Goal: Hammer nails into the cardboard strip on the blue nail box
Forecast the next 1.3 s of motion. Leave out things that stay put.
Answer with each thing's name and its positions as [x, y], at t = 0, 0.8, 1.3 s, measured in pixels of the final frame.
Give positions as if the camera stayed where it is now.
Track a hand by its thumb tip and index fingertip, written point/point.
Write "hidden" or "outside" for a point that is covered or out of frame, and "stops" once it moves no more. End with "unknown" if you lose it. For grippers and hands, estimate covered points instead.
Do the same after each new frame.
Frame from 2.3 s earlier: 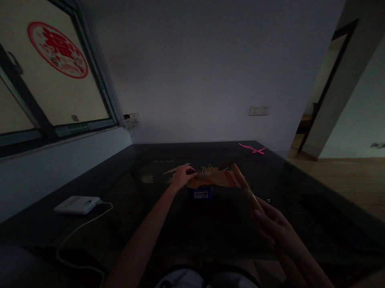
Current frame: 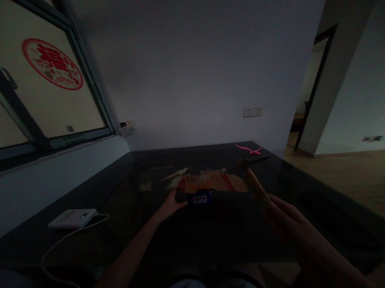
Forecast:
wooden-handled hammer: [260, 192] [261, 216] [258, 203]
blue nail box: [199, 198] [230, 183] [248, 178]
brown cardboard strip with red markings: [213, 182] [243, 169] [264, 166]
left hand: [186, 202]/[182, 188] [226, 186]/[217, 170] [246, 184]/[244, 171]
right hand: [265, 207]/[257, 200] [270, 218]/[263, 216] [257, 206]/[252, 203]

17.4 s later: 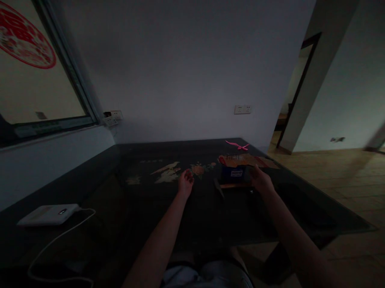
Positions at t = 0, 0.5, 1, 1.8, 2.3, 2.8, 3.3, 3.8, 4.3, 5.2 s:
blue nail box: [233, 172] [219, 173] [208, 174] [197, 190] [199, 197] stops
brown cardboard strip with red markings: [247, 161] [230, 160] [217, 160] [213, 173] [216, 180] stops
left hand: [186, 172]/[188, 171] [187, 172]/[189, 171] [189, 171]/[189, 167] [186, 181]/[187, 174] [189, 181]/[188, 175] [189, 179]/[187, 177] [189, 180]/[188, 179] [190, 178]/[189, 181] [188, 174]/[187, 177] [152, 184]/[151, 186]

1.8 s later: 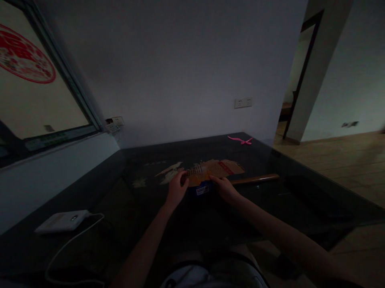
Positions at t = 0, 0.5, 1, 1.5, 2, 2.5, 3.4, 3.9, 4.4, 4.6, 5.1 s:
brown cardboard strip with red markings: [215, 170] [218, 178] stops
left hand: [189, 181]/[189, 174] [191, 181]/[190, 174] [191, 179]/[189, 176] [192, 180]/[190, 179] [192, 178]/[192, 180] [190, 174]/[189, 177] [156, 186]/[156, 188] [151, 187]/[151, 188] [152, 186]/[152, 186] [153, 187]/[153, 185] [166, 191]/[168, 183]
right hand: [210, 177]/[210, 176] [226, 200]/[220, 199] [206, 175]/[202, 172] [202, 174]/[202, 175] [199, 173]/[200, 177] [196, 180]/[198, 183] [177, 193]/[175, 194] [158, 190]/[159, 192] [161, 186]/[161, 185] [161, 187]/[160, 182] [166, 242]/[158, 246]

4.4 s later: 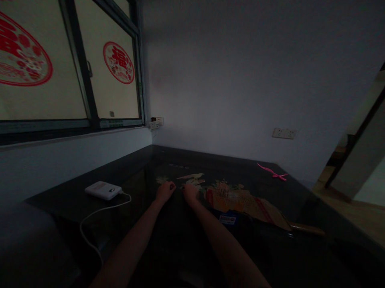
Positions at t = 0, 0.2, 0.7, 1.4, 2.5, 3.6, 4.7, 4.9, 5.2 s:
left hand: [175, 188]/[175, 188] [175, 188]/[176, 187] [187, 197]/[190, 190] [179, 209]/[183, 197] [222, 196]/[221, 198] [179, 186]/[179, 186] [167, 196]/[172, 197] stops
right hand: [184, 191]/[184, 189] [184, 191]/[183, 187] [184, 250]/[176, 251] [231, 194]/[227, 192] [227, 195]/[223, 194] [225, 196]/[227, 201] [182, 202]/[180, 203] [179, 197]/[177, 197] [177, 197]/[175, 198]

